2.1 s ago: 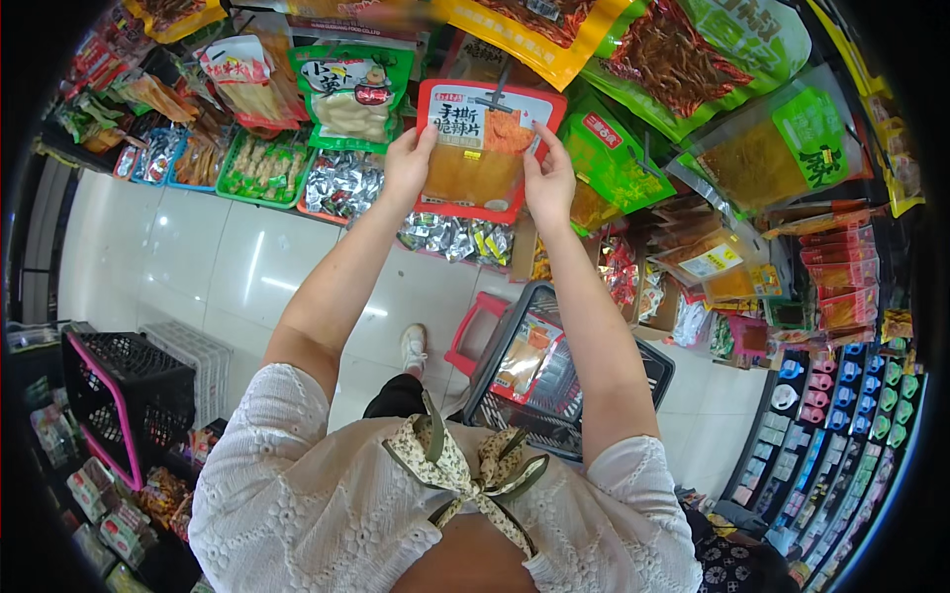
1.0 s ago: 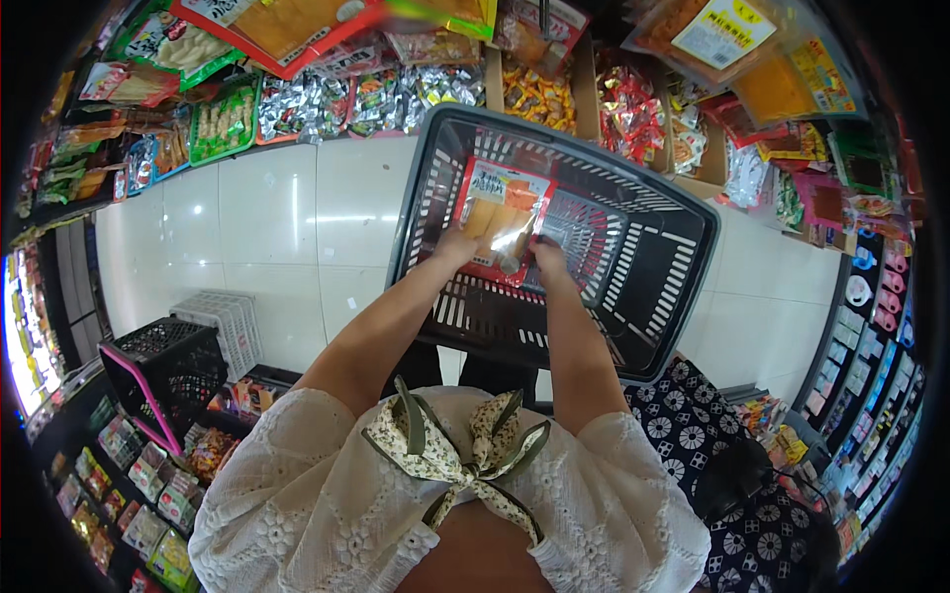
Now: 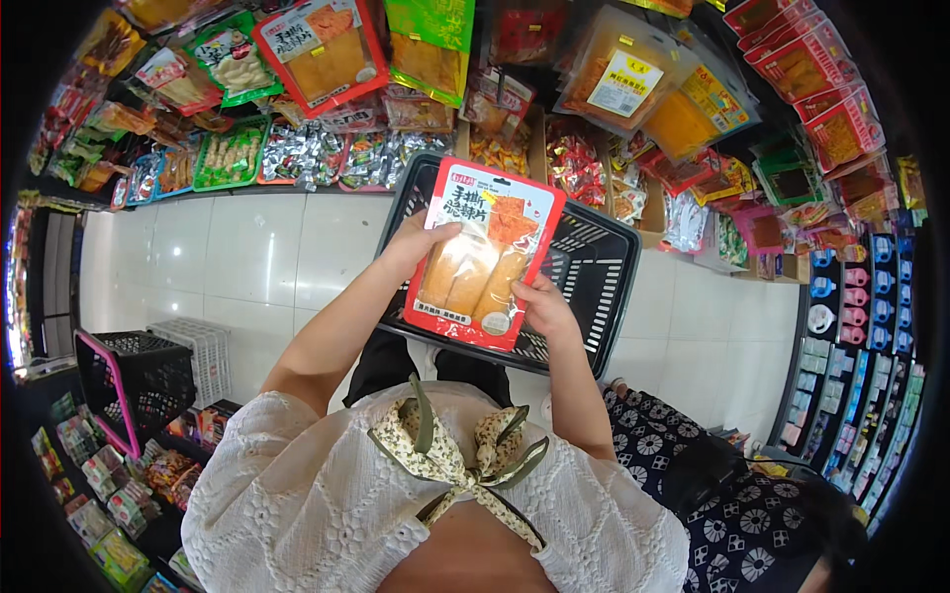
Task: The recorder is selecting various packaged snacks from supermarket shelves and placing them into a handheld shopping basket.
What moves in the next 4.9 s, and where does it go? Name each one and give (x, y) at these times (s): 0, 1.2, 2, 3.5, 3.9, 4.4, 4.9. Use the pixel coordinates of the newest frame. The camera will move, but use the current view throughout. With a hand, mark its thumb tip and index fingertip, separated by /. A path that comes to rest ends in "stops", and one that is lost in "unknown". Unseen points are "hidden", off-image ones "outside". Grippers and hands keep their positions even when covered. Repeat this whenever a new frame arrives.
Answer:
red-bordered spicy slice packet: (482, 255) (169, 252) (277, 98) (323, 54) stops
white and red bamboo shoot packet: (181, 80) (181, 80) (181, 80) (181, 80) (181, 80) (183, 79) (161, 106)
left hand: (457, 228)/(454, 215) (177, 233)/(164, 188) (265, 108)/(269, 82) (291, 109)/(299, 79) (193, 134)/(191, 128) (186, 100)/(184, 97) (174, 119)/(182, 114)
right hand: (513, 284)/(508, 266) (234, 209)/(253, 152) (334, 73)/(349, 45) (382, 66)/(395, 45) (281, 170)/(288, 165) (209, 91)/(227, 67) (188, 101)/(196, 95)

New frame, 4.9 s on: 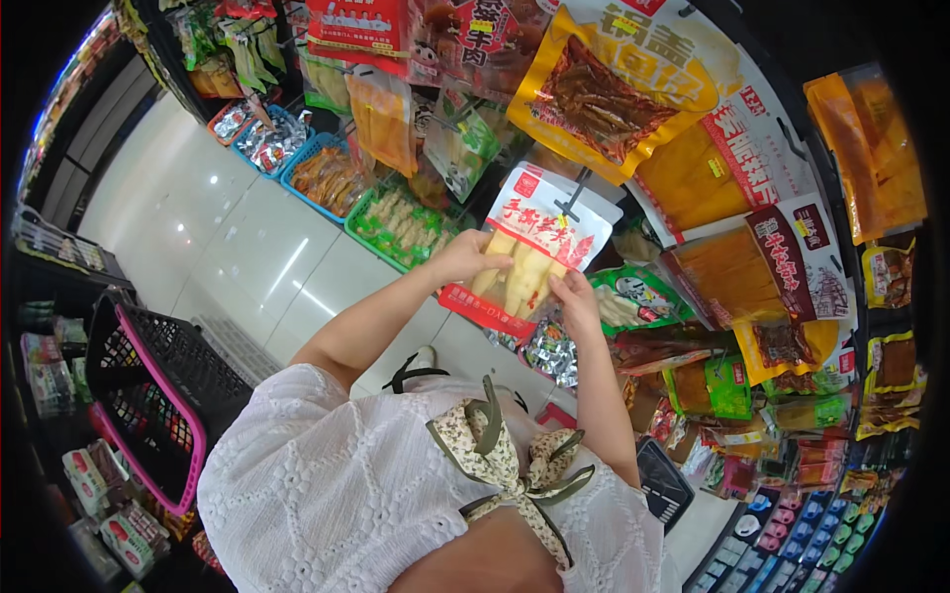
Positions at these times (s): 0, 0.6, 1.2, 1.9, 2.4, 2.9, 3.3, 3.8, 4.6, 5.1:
white and red bamboo shoot packet: (525, 252) (540, 334) (648, 448) (605, 496) (631, 502) (598, 478) (578, 468) (579, 461) (613, 457) (613, 457)
left hand: (508, 264)/(509, 255) (517, 338)/(521, 327) (626, 457)/(628, 442) (569, 513)/(578, 498) (588, 517)/(592, 509) (574, 519)/(577, 501) (572, 519)/(576, 503) (576, 520)/(579, 502) (494, 285)/(478, 259) (493, 186)/(482, 166)
right hand: (551, 275)/(553, 268) (558, 343)/(554, 333) (658, 459)/(657, 446) (624, 518)/(626, 503) (645, 520)/(648, 510) (611, 479)/(612, 475) (593, 470)/(590, 463) (588, 485)/(590, 477) (607, 407)/(612, 376) (566, 242)/(584, 224)

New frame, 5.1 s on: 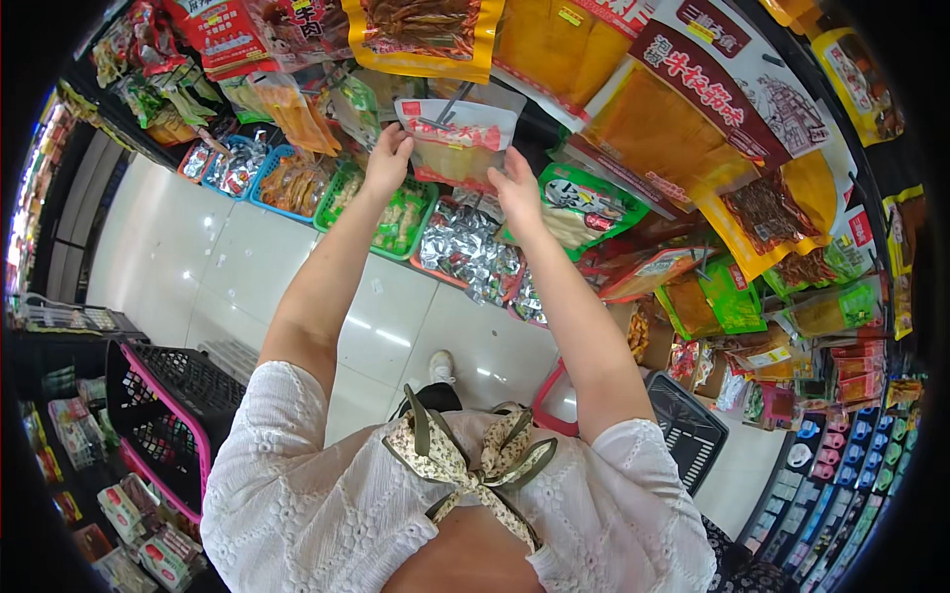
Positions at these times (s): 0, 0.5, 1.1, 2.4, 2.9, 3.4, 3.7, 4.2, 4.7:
white and red bamboo shoot packet: (454, 145) (452, 176) (529, 298) (636, 439) (604, 420) (620, 427) (620, 427) hidden hidden
left hand: (407, 140)/(396, 125) (423, 172)/(416, 165) (497, 289)/(503, 283) (626, 441)/(619, 410) (597, 481)/(601, 454) (610, 478)/(619, 450) (574, 426)/(579, 395) (430, 192)/(403, 167) (447, 166)/(437, 143)
right hand: (487, 170)/(508, 150) (473, 178)/(470, 182) (575, 288)/(563, 285) (639, 433)/(631, 433) (611, 413)/(609, 412) (634, 431)/(636, 424) (680, 401)/(681, 389) (543, 263)/(552, 229) (492, 170)/(505, 154)

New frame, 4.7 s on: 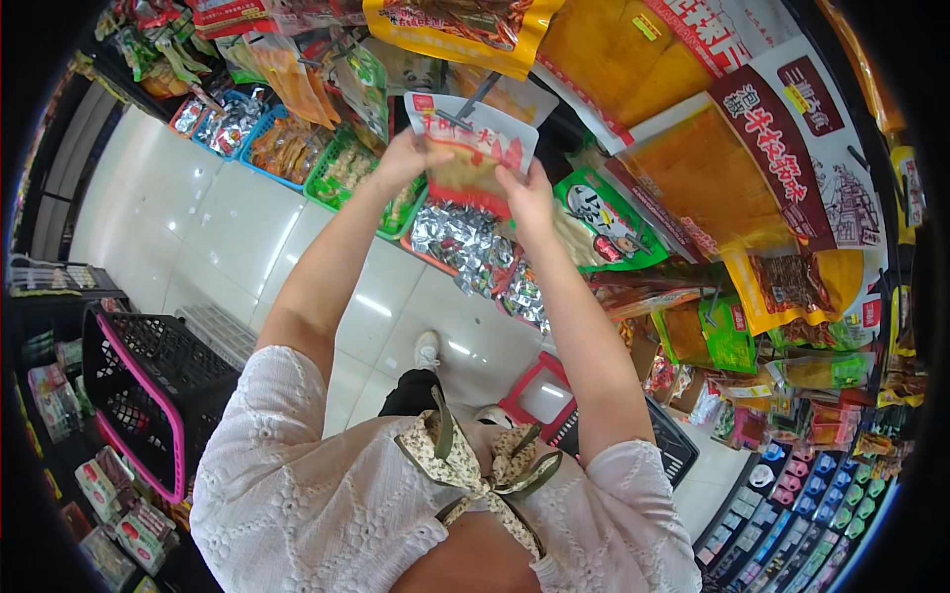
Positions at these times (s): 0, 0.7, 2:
white and red bamboo shoot packet: (469, 154) (442, 227) (654, 470)
left hand: (450, 156)/(441, 128) (416, 225)/(418, 205) (633, 469)/(641, 451)
right hand: (499, 168)/(514, 150) (479, 215)/(465, 210) (673, 466)/(666, 456)

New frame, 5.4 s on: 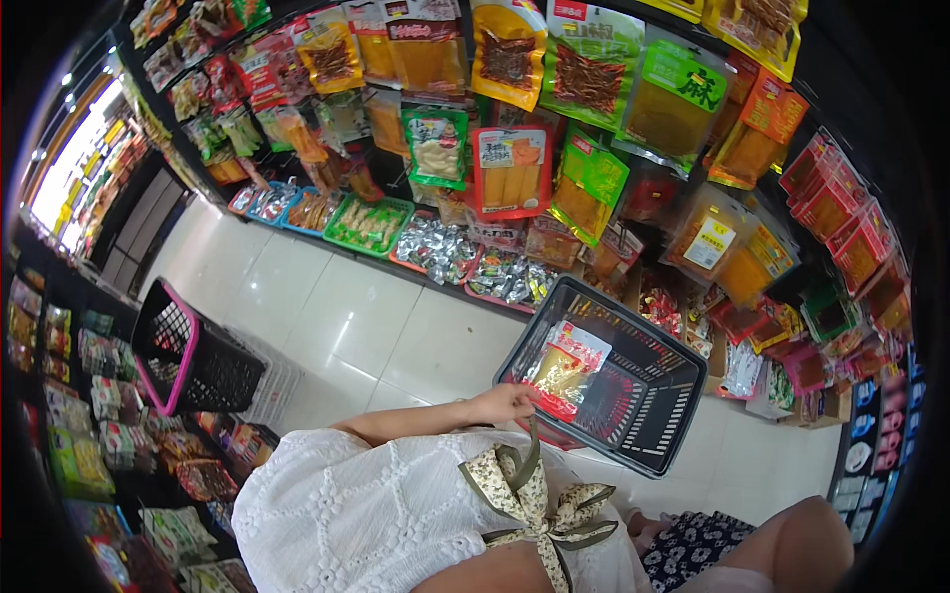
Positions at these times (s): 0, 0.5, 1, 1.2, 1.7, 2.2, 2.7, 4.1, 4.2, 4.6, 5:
green spicy shred packet: (674, 104) (674, 104) (674, 104) (674, 104) (674, 104) (674, 104) (672, 101) (636, 335) (632, 345) (614, 403) (616, 400)
left hand: (531, 411)/(537, 400) (503, 336)/(508, 324) (495, 329)/(503, 323) (524, 347)/(531, 341) (574, 439)/(581, 423) (595, 196)/(584, 165) (639, 145)/(617, 127) (605, 372)/(606, 361) (601, 380)/(602, 370) (587, 416)/(576, 406) (581, 379)/(575, 377)

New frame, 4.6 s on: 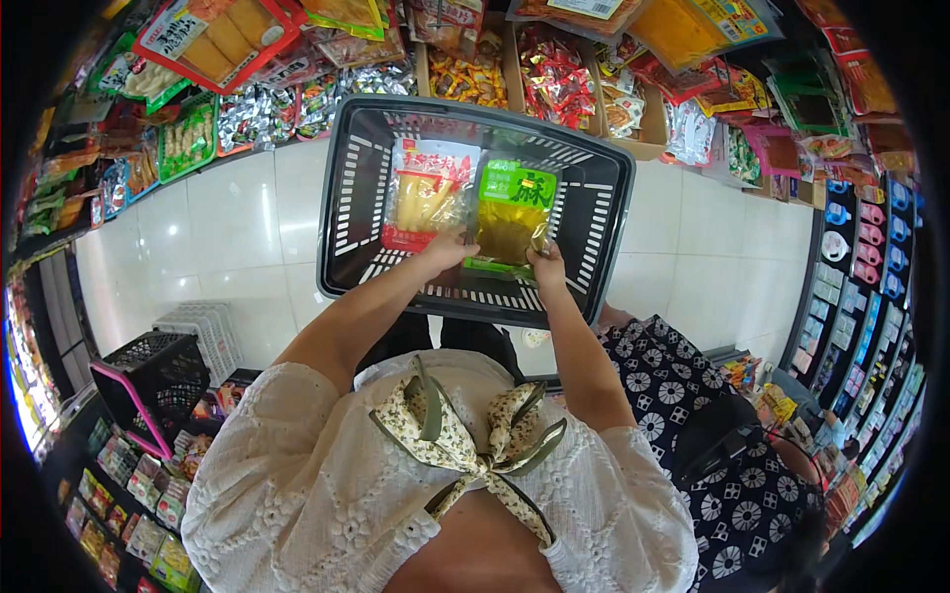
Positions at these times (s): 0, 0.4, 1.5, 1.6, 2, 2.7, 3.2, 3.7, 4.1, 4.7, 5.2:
green spicy shred packet: hidden hidden hidden hidden hidden (525, 197) (514, 210) (505, 220) stops
left hand: (478, 249)/(465, 232) (444, 216)/(442, 207) unknown
right hand: (526, 250)/(537, 239) (537, 232)/(560, 214) unknown

